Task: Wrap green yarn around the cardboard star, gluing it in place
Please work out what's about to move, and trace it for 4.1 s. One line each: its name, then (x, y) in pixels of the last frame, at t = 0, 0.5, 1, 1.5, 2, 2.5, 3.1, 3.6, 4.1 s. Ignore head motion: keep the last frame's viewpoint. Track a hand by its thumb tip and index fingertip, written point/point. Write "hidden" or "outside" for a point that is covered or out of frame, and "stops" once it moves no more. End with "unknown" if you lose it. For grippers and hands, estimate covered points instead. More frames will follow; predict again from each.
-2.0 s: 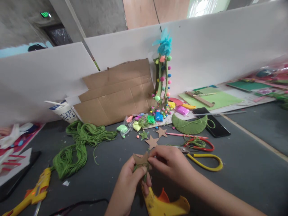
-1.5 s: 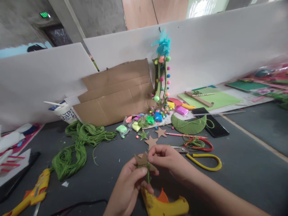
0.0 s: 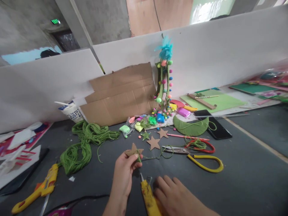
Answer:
yellow hot glue gun: (152, 205) (168, 167) (169, 167) (168, 168) (167, 169) (167, 169) (166, 170) (166, 168) (168, 165)
green yarn strand: (151, 158) (140, 158) (143, 158) (143, 159) (143, 158) (143, 159) (142, 159) stops
right hand: (158, 199)/(158, 198) (162, 180)/(166, 179) (161, 174)/(165, 179) (160, 175)/(167, 181) (159, 175)/(166, 180) (161, 174)/(166, 180) (160, 175)/(165, 178) (161, 173)/(163, 176) (162, 168)/(168, 175)

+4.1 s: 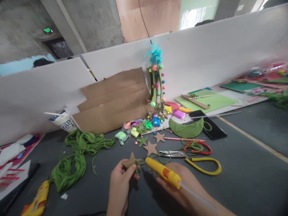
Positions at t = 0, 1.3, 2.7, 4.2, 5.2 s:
yellow hot glue gun: (165, 173) (155, 211) stops
right hand: (160, 177)/(166, 183) (145, 169)/(139, 171) (146, 179)/(144, 181) (147, 166)/(141, 169) (145, 171)/(145, 175)

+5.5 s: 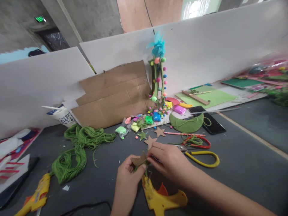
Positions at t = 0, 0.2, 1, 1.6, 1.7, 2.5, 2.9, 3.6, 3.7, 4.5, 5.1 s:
brown cardboard star: (141, 160) (142, 160) (135, 155) (134, 155) (134, 155) (142, 160) (143, 161) (137, 156) (135, 156) (142, 162) (143, 160)
green yarn strand: (147, 163) (148, 164) (141, 161) (140, 160) (140, 160) (147, 163) (148, 164) (143, 160) (143, 160) (148, 163) (148, 164)
left hand: (147, 166)/(145, 162) (147, 168)/(144, 167) (140, 160)/(138, 156) (139, 159)/(136, 156) (139, 158)/(137, 155) (146, 166)/(144, 165) (147, 166)/(144, 163) (142, 159)/(140, 157) (141, 158)/(139, 156) (149, 166)/(147, 164) (148, 167)/(145, 164)
right hand: (149, 157)/(149, 161) (151, 156)/(150, 159) (148, 161)/(143, 163) (147, 163)/(147, 168) (147, 163)/(148, 169) (150, 156)/(150, 160) (148, 157)/(151, 159) (146, 161)/(148, 163) (147, 161)/(147, 165) (152, 158)/(153, 162) (148, 157)/(151, 160)

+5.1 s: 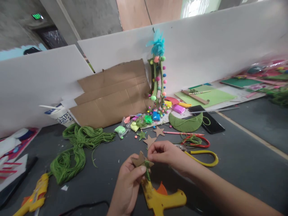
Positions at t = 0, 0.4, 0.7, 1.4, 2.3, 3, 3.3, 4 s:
brown cardboard star: (142, 160) (134, 155) (134, 155) (140, 161) (140, 159) (134, 155) (136, 158) (143, 161)
green yarn strand: (147, 164) (140, 160) (140, 159) (146, 163) (147, 162) (141, 159) (144, 161) (149, 163)
left hand: (147, 167)/(144, 164) (140, 160)/(138, 158) (139, 158)/(137, 154) (147, 165)/(145, 164) (146, 164)/(144, 161) (141, 158)/(138, 157) (143, 161)/(140, 161) (148, 167)/(144, 164)
right hand: (147, 156)/(150, 160) (147, 160)/(144, 165) (147, 161)/(146, 167) (152, 157)/(153, 163) (150, 158)/(151, 159) (146, 161)/(146, 166) (151, 162)/(149, 166) (150, 158)/(152, 160)

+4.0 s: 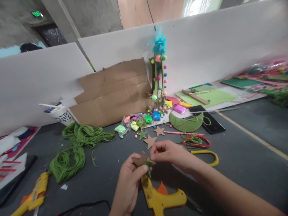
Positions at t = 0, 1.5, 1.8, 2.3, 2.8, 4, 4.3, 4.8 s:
brown cardboard star: (143, 160) (143, 161) (141, 159) (136, 156) (136, 155) (142, 163) (142, 161) (135, 155)
green yarn strand: (149, 163) (149, 163) (149, 162) (143, 159) (142, 160) (150, 164) (150, 163) (142, 159)
left hand: (148, 166)/(144, 163) (149, 166)/(144, 162) (147, 165)/(144, 162) (142, 159)/(139, 154) (141, 160)/(138, 154) (148, 167)/(144, 164) (148, 166)/(145, 162) (141, 159)/(138, 153)
right hand: (150, 158)/(153, 159) (150, 159)/(153, 160) (151, 159)/(154, 160) (146, 161)/(148, 164) (151, 163)/(152, 170) (152, 159)/(154, 161) (153, 162)/(155, 161) (146, 162)/(145, 167)

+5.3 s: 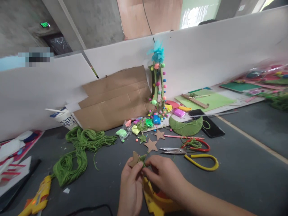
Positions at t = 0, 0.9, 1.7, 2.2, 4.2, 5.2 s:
brown cardboard star: (136, 160) (141, 168) (139, 166) (137, 167) (141, 166) (141, 166)
green yarn strand: (143, 161) (146, 165) (145, 167) (143, 166) (153, 156) (153, 156)
left hand: (143, 161)/(141, 158) (149, 166)/(149, 163) (144, 163)/(142, 162) (138, 159)/(137, 159) (147, 165)/(147, 166) (147, 165)/(147, 166)
right hand: (146, 167)/(146, 172) (151, 172)/(150, 176) (150, 174)/(152, 178) (155, 159)/(154, 161) unknown

